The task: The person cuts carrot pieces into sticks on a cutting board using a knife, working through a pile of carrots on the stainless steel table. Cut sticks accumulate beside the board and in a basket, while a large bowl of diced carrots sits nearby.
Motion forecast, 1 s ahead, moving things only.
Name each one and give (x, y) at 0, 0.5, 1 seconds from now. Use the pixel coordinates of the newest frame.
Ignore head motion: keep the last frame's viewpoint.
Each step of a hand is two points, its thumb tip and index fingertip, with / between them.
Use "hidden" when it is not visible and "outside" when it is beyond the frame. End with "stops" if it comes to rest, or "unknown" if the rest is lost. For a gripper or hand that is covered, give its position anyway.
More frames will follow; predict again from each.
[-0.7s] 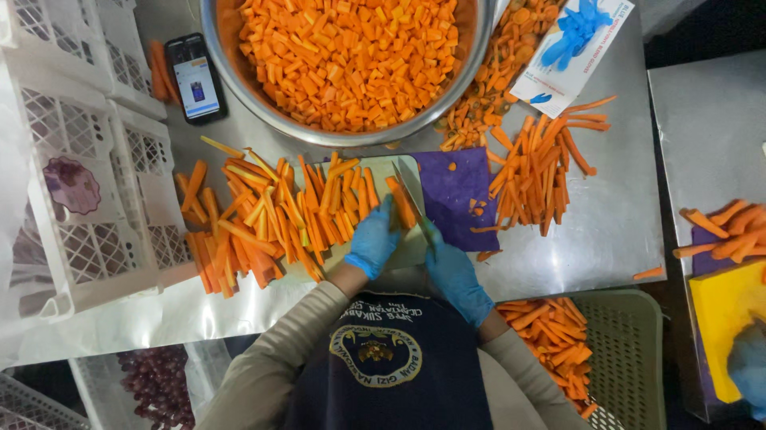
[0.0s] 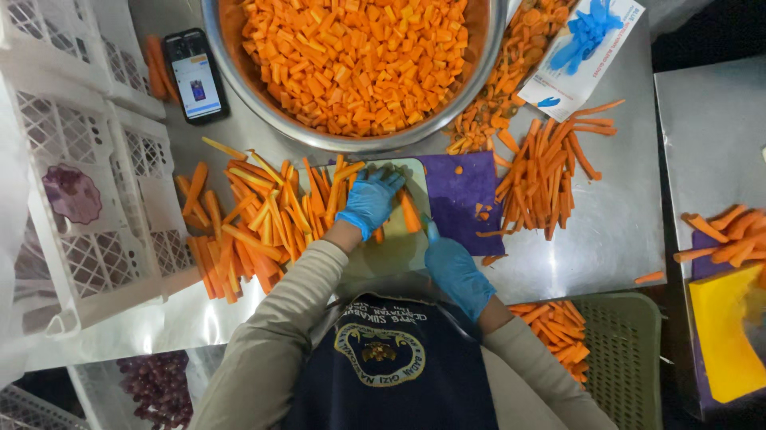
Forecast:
right hand: (431, 251)/(431, 245) (423, 244)/(428, 226) (423, 243)/(428, 248)

